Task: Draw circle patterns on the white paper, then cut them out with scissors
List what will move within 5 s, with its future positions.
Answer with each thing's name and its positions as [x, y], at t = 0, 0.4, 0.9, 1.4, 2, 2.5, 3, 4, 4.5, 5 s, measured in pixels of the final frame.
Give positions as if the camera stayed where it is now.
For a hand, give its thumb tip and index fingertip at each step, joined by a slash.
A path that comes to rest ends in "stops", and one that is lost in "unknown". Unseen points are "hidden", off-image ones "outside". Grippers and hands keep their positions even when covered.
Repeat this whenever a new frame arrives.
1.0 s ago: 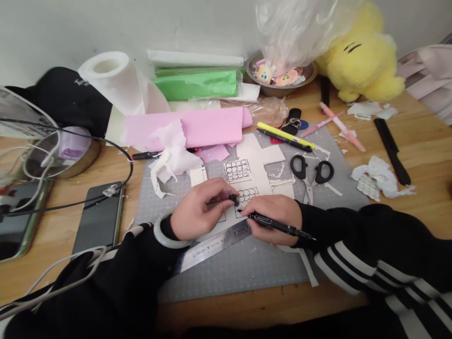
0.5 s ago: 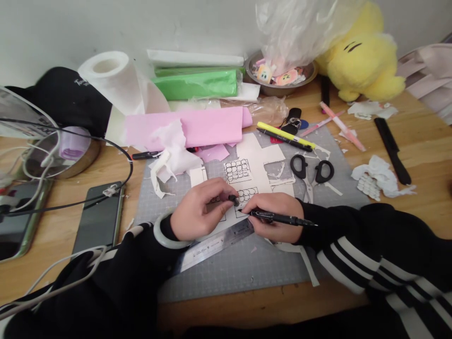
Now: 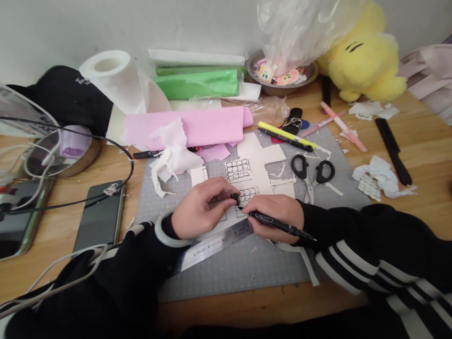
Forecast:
black marker pen: [278, 224] [274, 233] [278, 206] [278, 208] [286, 214] [211, 155] [205, 165] [205, 167] [203, 171] [202, 173]
right hand: [253, 216]/[244, 217] [249, 222]/[240, 218] [254, 206]/[246, 204] [252, 212]/[246, 210] [257, 211]/[249, 209] [207, 173]/[218, 175] [207, 186]/[213, 186] [201, 190]/[223, 185] [205, 190]/[226, 186] [206, 190]/[222, 191]

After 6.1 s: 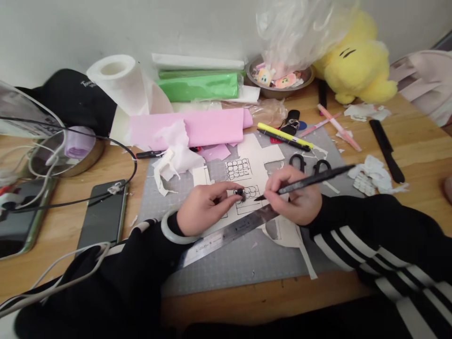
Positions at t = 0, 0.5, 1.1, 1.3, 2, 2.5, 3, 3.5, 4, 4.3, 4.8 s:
black marker pen: [304, 183] [291, 201] [283, 221] [279, 226] [277, 224] [275, 227] [277, 221] [282, 193] [292, 182] [292, 193] [280, 222]
right hand: [263, 194]/[271, 194] [255, 204]/[261, 205] [252, 214]/[258, 216] [250, 214]/[255, 218] [250, 214]/[252, 216] [248, 214]/[251, 215] [250, 211]/[256, 215] [251, 196]/[259, 196] [258, 189]/[269, 191] [257, 197]/[267, 199] [255, 210]/[259, 215]

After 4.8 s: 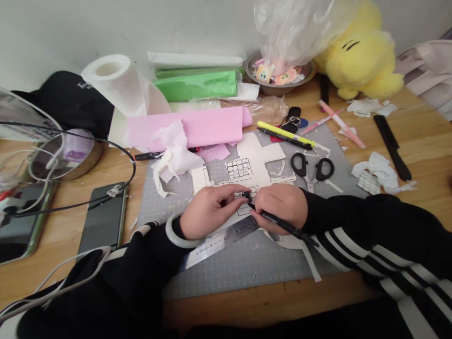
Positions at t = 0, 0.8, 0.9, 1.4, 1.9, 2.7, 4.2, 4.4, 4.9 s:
black marker pen: [282, 224] [286, 188] [285, 191] [297, 191] [288, 217] [286, 219] [287, 182] [286, 183] [283, 184]
black pen cap: [246, 196] [248, 195] [248, 195] [250, 194] [251, 194] [252, 195] [238, 184] [238, 184] [234, 180]
left hand: [245, 199]/[250, 192] [248, 200]/[252, 193] [248, 200]/[252, 193] [250, 199]/[254, 192] [250, 199]/[256, 193] [251, 200]/[256, 194] [236, 186]/[235, 180] [237, 186]/[236, 180] [233, 182]/[232, 177]
right hand: [256, 212]/[260, 217] [257, 193]/[266, 194] [257, 194]/[265, 196] [263, 194]/[274, 198] [259, 209]/[267, 215] [261, 207]/[268, 215] [259, 189]/[274, 191] [260, 190]/[274, 192] [254, 190]/[260, 189]

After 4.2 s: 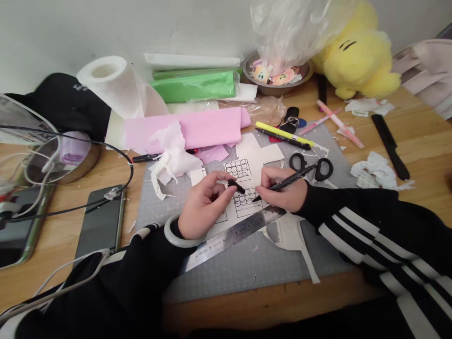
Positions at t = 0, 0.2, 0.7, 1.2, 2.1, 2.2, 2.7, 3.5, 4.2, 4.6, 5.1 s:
black marker pen: [285, 183] [285, 184] [281, 186] [273, 194] [272, 189] [272, 192] [272, 192] [277, 187] [284, 189] [282, 189] [280, 190]
black pen cap: [237, 186] [236, 186] [233, 181] [236, 185] [234, 184] [234, 183] [234, 184] [233, 185] [232, 198] stops
left hand: [235, 188]/[234, 182] [235, 188]/[234, 182] [231, 183]/[230, 178] [234, 187]/[233, 180] [233, 186]/[232, 180] [232, 186]/[232, 180] [233, 186]/[232, 180] [232, 187]/[230, 182] [232, 197]/[230, 195] stops
right hand: [258, 190]/[273, 192] [259, 192]/[273, 193] [253, 192]/[259, 191] [254, 199]/[255, 198] [254, 194]/[256, 194] [254, 195]/[256, 194] [252, 195]/[254, 195] [257, 191]/[259, 192] [264, 194]/[268, 196] [263, 194]/[266, 196] [262, 194]/[264, 196]

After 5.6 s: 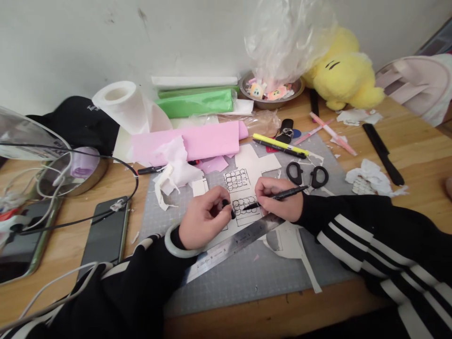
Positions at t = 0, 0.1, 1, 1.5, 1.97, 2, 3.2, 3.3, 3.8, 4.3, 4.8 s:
black marker pen: [277, 197] [277, 197] [278, 199] [276, 227] [276, 216] [278, 216] [281, 218] [281, 218] [282, 234] [283, 233] [284, 222]
black pen cap: [230, 209] [230, 209] [234, 211] [235, 214] [235, 213] [235, 213] [240, 210] stops
left hand: [232, 207]/[230, 207] [232, 207]/[230, 207] [236, 215]/[236, 214] [238, 221]/[238, 220] [238, 220]/[237, 219] [238, 220]/[237, 219] [239, 214]/[241, 210] [240, 214]/[240, 210] [241, 216]/[243, 211] [242, 219]/[244, 215] [242, 219]/[245, 215]
right hand: [260, 201]/[263, 203] [260, 201]/[263, 203] [261, 204]/[264, 206] [259, 224]/[256, 226] [260, 216]/[260, 217] [260, 215]/[260, 216] [265, 218]/[264, 221] [264, 218]/[264, 221] [262, 225]/[260, 230] [264, 222]/[265, 226] [265, 218]/[266, 219]

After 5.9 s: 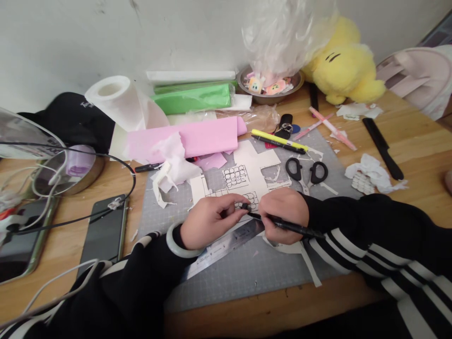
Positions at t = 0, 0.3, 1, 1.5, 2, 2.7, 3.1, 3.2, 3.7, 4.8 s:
black marker pen: [286, 225] [283, 240] [288, 218] [293, 220] [289, 230] [296, 216] [292, 217] [295, 215] [276, 209] [275, 212]
black pen cap: [244, 206] [247, 208] [247, 208] [250, 205] [250, 205] [251, 206] [251, 206] [251, 206] [236, 188] [237, 189]
left hand: [245, 211]/[248, 205] [245, 214]/[251, 207] [246, 214]/[252, 207] [249, 209]/[253, 201] [250, 211]/[255, 204] [251, 211]/[255, 204] [251, 210]/[254, 203] [250, 211]/[255, 204] [234, 191]/[236, 183] [236, 193]/[237, 185]
right hand: [267, 219]/[269, 222] [266, 224]/[267, 230] [269, 210]/[270, 214] [273, 215]/[278, 219] [272, 219]/[272, 224] [275, 207]/[279, 212] [272, 209]/[276, 213] [273, 210]/[277, 215] [258, 209]/[259, 212] [257, 212]/[259, 216]

